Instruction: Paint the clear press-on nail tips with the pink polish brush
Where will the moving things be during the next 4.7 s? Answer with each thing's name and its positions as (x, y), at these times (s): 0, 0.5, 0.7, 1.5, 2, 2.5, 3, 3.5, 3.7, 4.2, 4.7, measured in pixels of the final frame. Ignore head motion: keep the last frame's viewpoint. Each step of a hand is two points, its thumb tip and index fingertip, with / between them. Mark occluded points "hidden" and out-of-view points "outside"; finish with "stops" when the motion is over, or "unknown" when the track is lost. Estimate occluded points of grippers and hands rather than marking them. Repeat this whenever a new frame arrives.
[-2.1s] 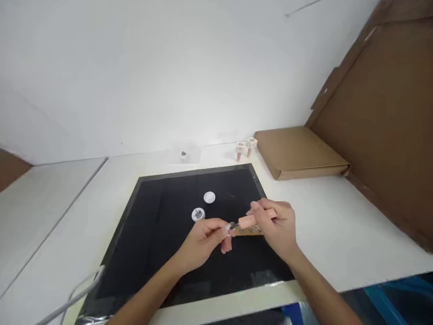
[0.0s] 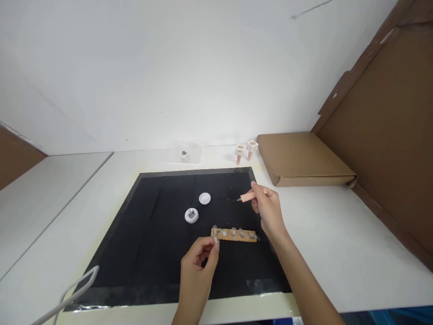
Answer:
pink-handled polish brush: (251, 195) (250, 194) (258, 185) (260, 239) (260, 240) (259, 240) (260, 241) (260, 240) (260, 241) (259, 240) (262, 245)
clear press-on nail tip: (216, 240) (224, 249) (224, 250) (224, 244) (223, 232) (224, 236) (222, 235) (225, 229) stops
left hand: (220, 245)/(219, 246) (224, 253)/(223, 251) (225, 253)/(225, 255) (225, 247)/(225, 244) (224, 232)/(225, 233) (221, 239)/(224, 236) (221, 236)/(224, 238) (225, 231)/(229, 228) (223, 231)/(228, 228) (231, 239)/(233, 237) (230, 240)/(235, 240)
right hand: (251, 181)/(248, 198) (252, 179)/(248, 196) (260, 181)/(251, 178) (255, 237)/(247, 230) (255, 238)/(247, 230) (255, 240)/(246, 232) (255, 240)/(247, 232) (255, 240)/(247, 231) (255, 239)/(247, 232) (255, 240)/(247, 231) (257, 259)/(250, 232)

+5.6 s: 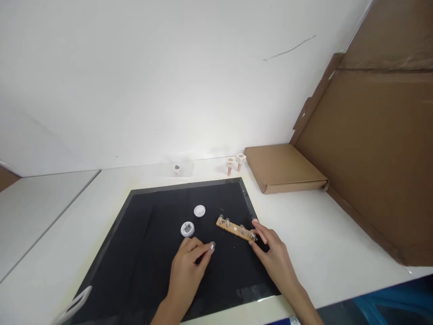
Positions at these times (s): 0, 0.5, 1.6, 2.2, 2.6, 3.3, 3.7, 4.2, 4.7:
pink-handled polish brush: (259, 229) (263, 229) (224, 220) (207, 244) (209, 241) (212, 229) (215, 223) (219, 221) (216, 228)
small white gel jar: (187, 229) (187, 229) (196, 213) (195, 228) (196, 229) (195, 229) (192, 229) (194, 230) (195, 232)
left hand: (210, 247)/(215, 249) (204, 249)/(209, 249) (192, 215)/(192, 206) (186, 229)/(190, 226) (188, 229)/(192, 226) (191, 229)/(191, 227) (189, 227)/(185, 227) (197, 227)/(191, 221) (205, 237)/(196, 217)
right hand: (255, 240)/(251, 223) (259, 241)/(254, 222) (220, 217)/(210, 217) (203, 246)/(190, 237) (203, 240)/(194, 239) (208, 226)/(200, 240) (210, 215)/(210, 233) (216, 218)/(210, 225) (210, 227)/(202, 228)

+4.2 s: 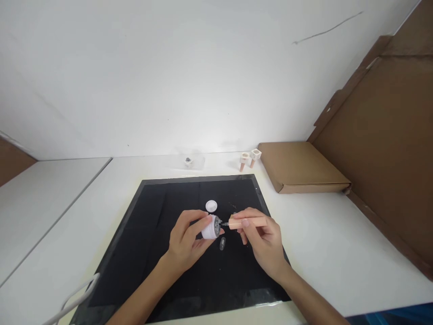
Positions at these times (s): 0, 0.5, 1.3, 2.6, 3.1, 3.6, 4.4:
pink-handled polish brush: (245, 223) (243, 231) (244, 226) (251, 209) (253, 210) (258, 211) (275, 221)
clear press-on nail tip: (223, 244) (223, 244) (223, 244) (223, 244) (222, 245) (227, 240) (233, 235)
small white gel jar: (212, 227) (214, 231) (219, 232) (205, 222) stops
left hand: (217, 226)/(213, 220) (227, 239)/(219, 216) (227, 239)/(229, 223) (203, 237)/(201, 220) (222, 252)/(224, 246) (229, 241)/(232, 243) (230, 234)/(232, 242)
right hand: (242, 219)/(235, 227) (235, 229)/(227, 230) (237, 222)/(237, 238) (249, 197)/(244, 210) (252, 198)/(245, 210) (256, 197)/(249, 210) (269, 218)/(263, 213)

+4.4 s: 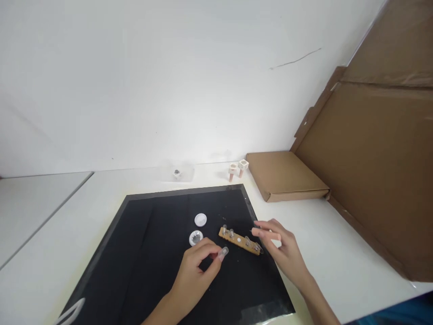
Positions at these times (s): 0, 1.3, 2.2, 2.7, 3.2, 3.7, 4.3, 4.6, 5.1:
pink-handled polish brush: (265, 234) (266, 243) (272, 254) (271, 252) (267, 254) (266, 255) (264, 255) (264, 256) (274, 256)
clear press-on nail tip: (224, 252) (244, 264) stops
left hand: (221, 251)/(223, 259) (237, 263)/(243, 268) stops
right hand: (259, 230)/(252, 225) (262, 240)/(256, 243) (268, 250)/(260, 239) (271, 245)/(262, 250) (265, 249)/(258, 246) (265, 253)/(258, 244) (263, 253)/(255, 243) (262, 255)/(255, 245) (270, 257)/(265, 250)

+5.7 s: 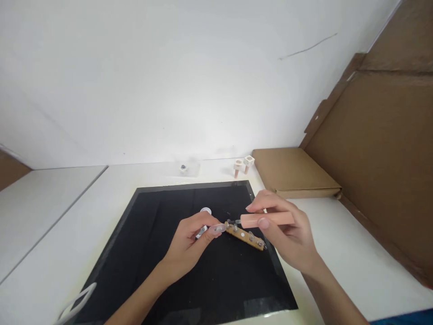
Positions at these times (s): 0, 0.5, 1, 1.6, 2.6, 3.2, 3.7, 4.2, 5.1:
pink-handled polish brush: (264, 219) (234, 234) (236, 230) (238, 228) (234, 237) (235, 237) (235, 230) (235, 231) (241, 228)
clear press-on nail tip: (221, 227) (209, 232) (207, 232) (209, 237) (213, 240) (217, 242) (218, 242) (220, 243) (215, 242)
left hand: (219, 224)/(218, 238) (205, 228)/(209, 240) (202, 228)/(208, 234) (201, 234)/(209, 237) (204, 237)/(211, 239) (207, 240)/(215, 241) (208, 241)/(217, 240) (211, 242)/(218, 242) (212, 239)/(217, 244)
right hand: (254, 215)/(245, 215) (224, 233)/(222, 233) (228, 226)/(224, 231) (229, 226)/(225, 232) (224, 232)/(224, 244) (225, 232)/(228, 248) (226, 227)/(227, 243) (227, 227)/(226, 238) (234, 223)/(232, 239)

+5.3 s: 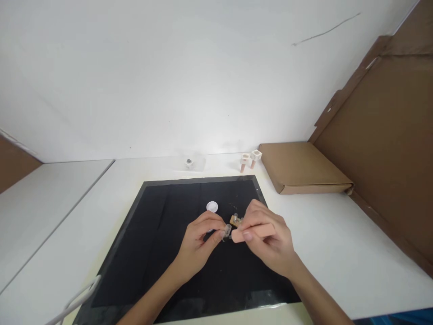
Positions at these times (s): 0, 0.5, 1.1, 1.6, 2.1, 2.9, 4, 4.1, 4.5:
clear press-on nail tip: (227, 232) (226, 230) (221, 226) (225, 229) (222, 228) (222, 234) (227, 240) stops
left hand: (224, 230)/(230, 235) (226, 229)/(229, 234) (223, 226)/(225, 239) (222, 228)/(227, 239) (218, 229)/(225, 235) (217, 230)/(224, 232) (222, 236)/(226, 240) stops
right hand: (241, 225)/(241, 239) (239, 229)/(239, 239) (240, 231)/(231, 226) (249, 233)/(239, 234) (250, 236)/(239, 236) (249, 236)/(240, 228) (242, 233)/(238, 251) (243, 224)/(239, 242) (242, 230)/(239, 242)

